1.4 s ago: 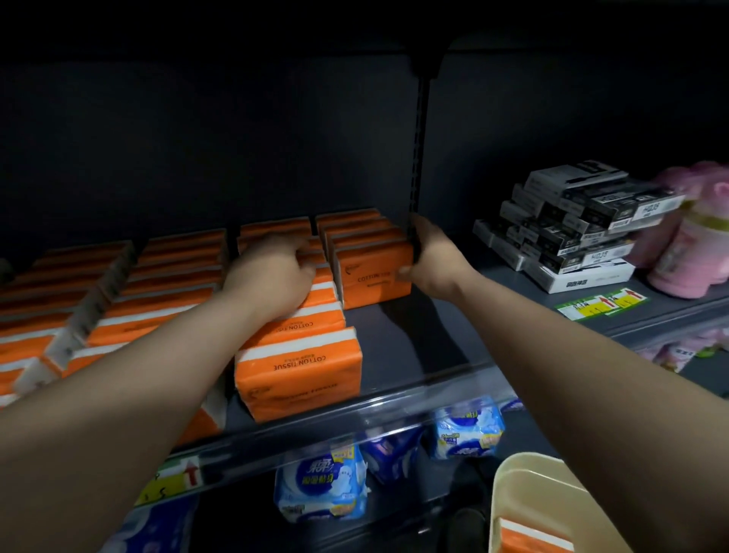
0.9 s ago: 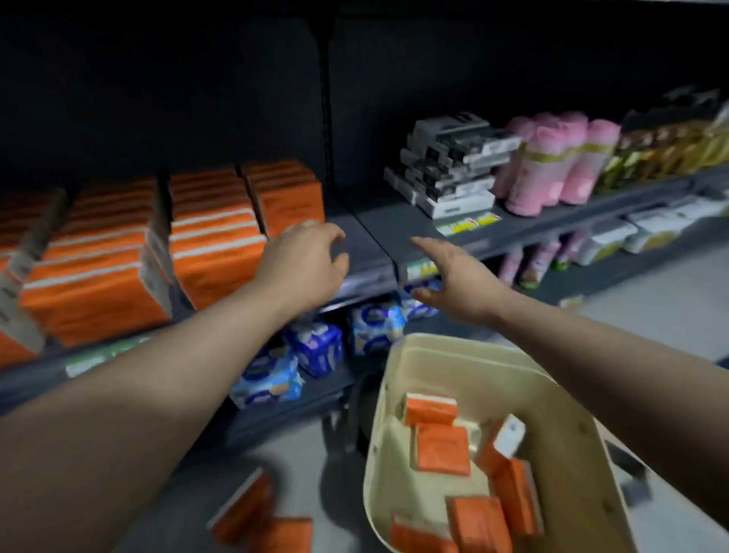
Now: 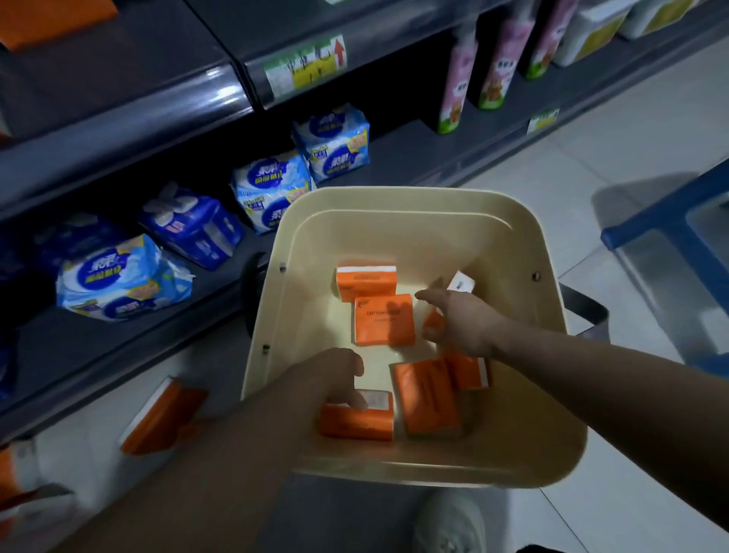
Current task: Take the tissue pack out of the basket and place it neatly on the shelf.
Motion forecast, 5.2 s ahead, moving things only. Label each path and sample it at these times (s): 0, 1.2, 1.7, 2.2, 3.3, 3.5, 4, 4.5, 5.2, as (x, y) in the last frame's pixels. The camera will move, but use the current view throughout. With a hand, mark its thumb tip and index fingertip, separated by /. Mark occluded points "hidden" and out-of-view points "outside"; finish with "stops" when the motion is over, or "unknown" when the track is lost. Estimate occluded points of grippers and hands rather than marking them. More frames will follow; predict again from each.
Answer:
orange tissue pack: (357, 417) (355, 312) (316, 244) (314, 240) outside outside outside outside outside
orange tissue pack: (384, 320) (384, 320) (375, 319) (371, 333) outside outside outside outside outside
left hand: (363, 408)/(360, 369) (341, 332)/(336, 306) (319, 267)/(303, 225) (318, 263)/(304, 224) outside outside outside outside outside
right hand: (422, 329)/(415, 288) (413, 324)/(408, 294) (386, 329)/(393, 302) (392, 343)/(396, 321) (196, 37)/outside outside outside outside outside

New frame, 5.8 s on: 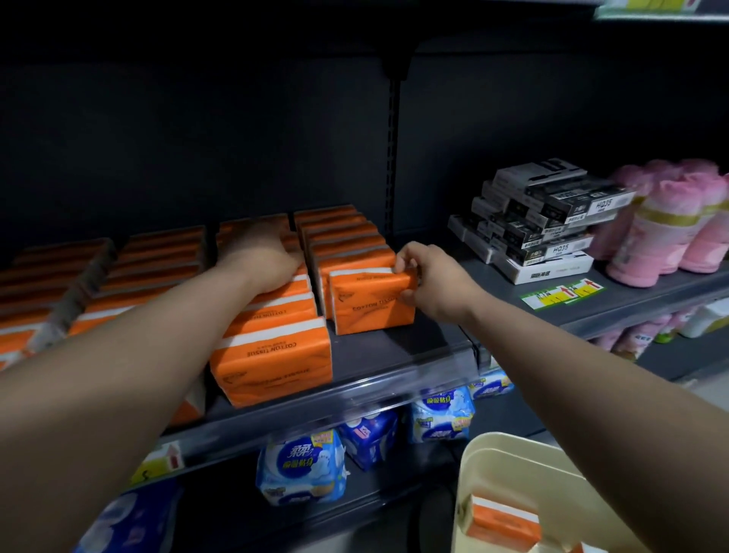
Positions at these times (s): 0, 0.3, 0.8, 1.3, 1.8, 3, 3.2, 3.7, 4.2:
orange tissue pack: (502, 523) (502, 523) (502, 523) (502, 523) (502, 523) (524, 524) (530, 515) (524, 486) (505, 507)
orange tissue pack: (589, 548) (589, 548) (589, 548) (589, 548) (589, 548) outside outside (571, 541) (597, 458)
left hand: (305, 245)/(293, 231) (301, 249)/(291, 246) (294, 245)/(287, 245) (321, 254)/(310, 242) (510, 431)/(499, 402) (503, 526)/(503, 508) (520, 514)/(513, 497) (510, 486)/(510, 465) (492, 460)/(495, 471)
right hand: (405, 291)/(398, 273) (394, 277)/(390, 252) (376, 236)/(365, 236) (402, 243)/(397, 224) (605, 471)/(589, 419) outside outside outside/(618, 495) (710, 532)/(683, 489)

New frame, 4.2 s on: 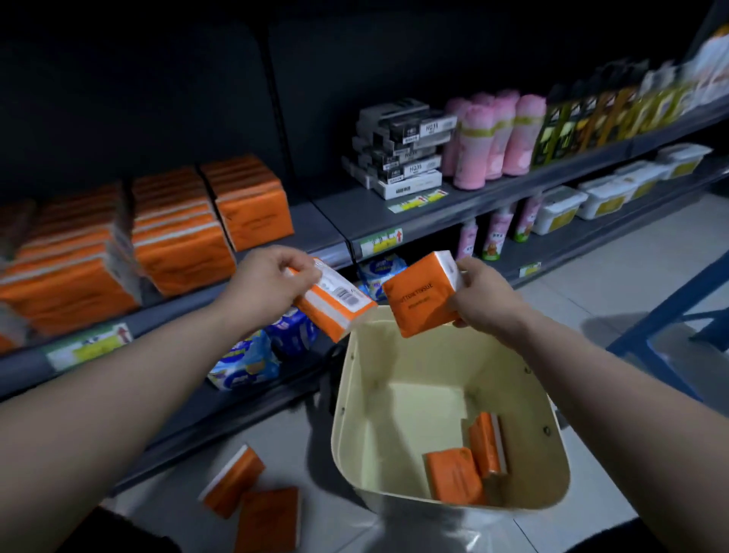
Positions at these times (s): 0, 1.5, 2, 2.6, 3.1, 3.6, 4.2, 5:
orange tissue pack: (333, 299) (262, 262) (270, 211) (271, 223) (263, 206) stops
orange tissue pack: (424, 293) (382, 223) (374, 222) (333, 231) (273, 226) (269, 230) stops
left hand: (319, 271)/(317, 273) (250, 240)/(237, 229) (258, 200)/(253, 170) (258, 220)/(242, 198) (216, 199)/(215, 191) (212, 202)/(217, 184) (216, 201)/(224, 186) (376, 306)/(378, 302)
right hand: (450, 295)/(442, 279) (402, 236)/(399, 215) (390, 224)/(397, 219) (350, 240)/(348, 222) (299, 226)/(290, 206) (280, 225)/(286, 187) (282, 225)/(282, 185) (461, 346)/(459, 317)

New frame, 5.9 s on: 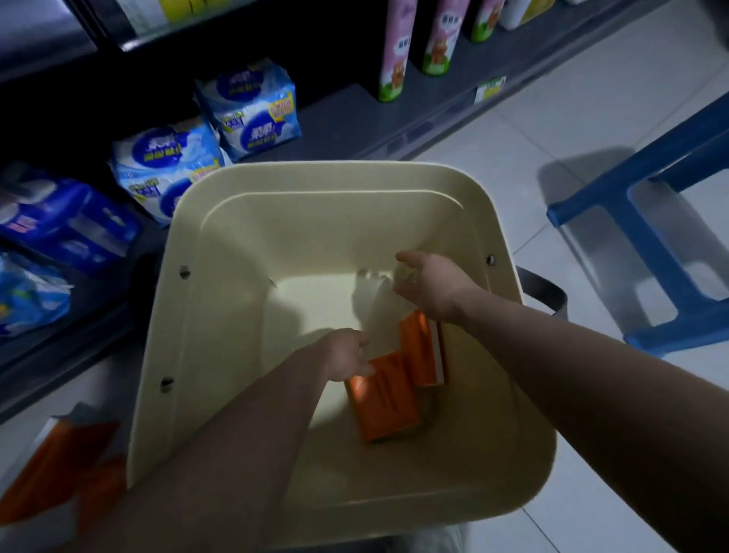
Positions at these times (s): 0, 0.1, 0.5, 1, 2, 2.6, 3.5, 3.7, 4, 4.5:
orange tissue pack: (384, 397) (385, 397) (329, 349) (292, 311) hidden hidden outside outside outside outside
orange tissue pack: (423, 348) (423, 348) (423, 348) (415, 361) (227, 230) hidden outside outside outside outside
left hand: (375, 369)/(366, 337) (373, 376)/(366, 347) (326, 344)/(319, 315) (285, 308)/(282, 275) outside unknown
right hand: (395, 281)/(398, 252) (398, 284)/(401, 256) (396, 298)/(401, 272) (408, 334)/(409, 314) (277, 201)/(324, 121) unknown

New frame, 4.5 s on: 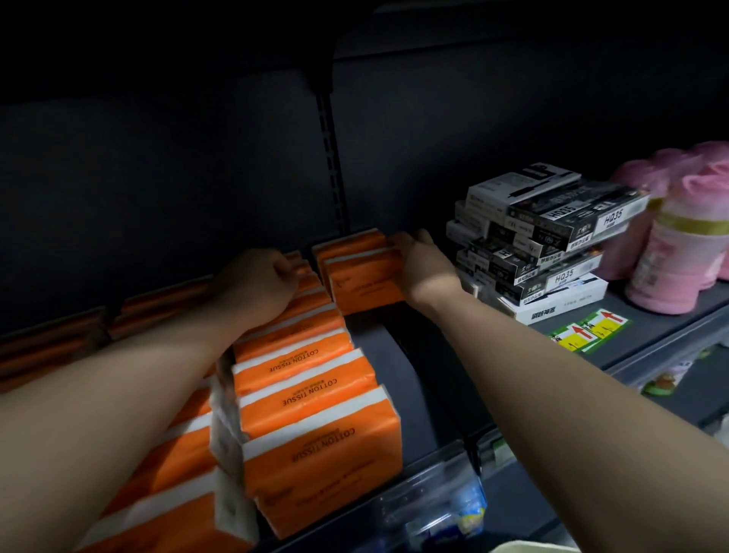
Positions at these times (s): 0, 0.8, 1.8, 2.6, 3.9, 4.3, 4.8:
orange tissue pack: (367, 279) (368, 276) (364, 257) stops
orange tissue pack: outside outside outside outside outside outside (338, 478)
orange tissue pack: outside outside outside outside outside outside (616, 441)
left hand: (299, 268)/(294, 264) (316, 283)/(308, 272) outside outside outside outside (271, 454)/(266, 403)
right hand: (398, 260)/(387, 241) (403, 290)/(391, 251) outside outside outside outside (660, 448)/(689, 421)

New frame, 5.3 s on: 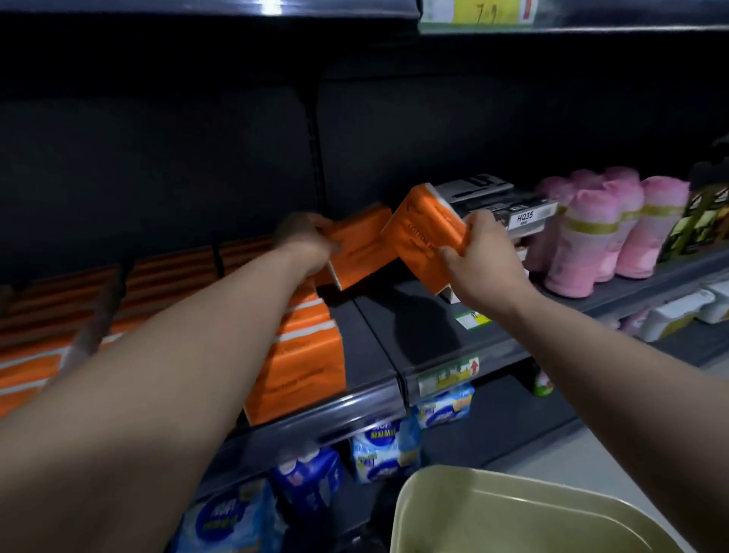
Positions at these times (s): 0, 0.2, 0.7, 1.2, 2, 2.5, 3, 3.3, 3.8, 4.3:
orange tissue pack: (361, 245) (349, 258) (344, 266) (336, 247) (336, 247) (336, 247) hidden hidden hidden hidden
orange tissue pack: (427, 237) (413, 234) (393, 242) (358, 277) (334, 289) (334, 289) hidden hidden hidden hidden
left hand: (340, 246)/(331, 224) (329, 253)/(320, 233) (325, 257)/(316, 242) (301, 239)/(300, 238) (254, 281)/(253, 266) outside outside outside outside outside
right hand: (445, 242)/(460, 226) (431, 238)/(445, 224) (409, 245)/(420, 223) (386, 269)/(367, 246) (338, 293)/(327, 239) outside/(57, 506) outside outside outside outside

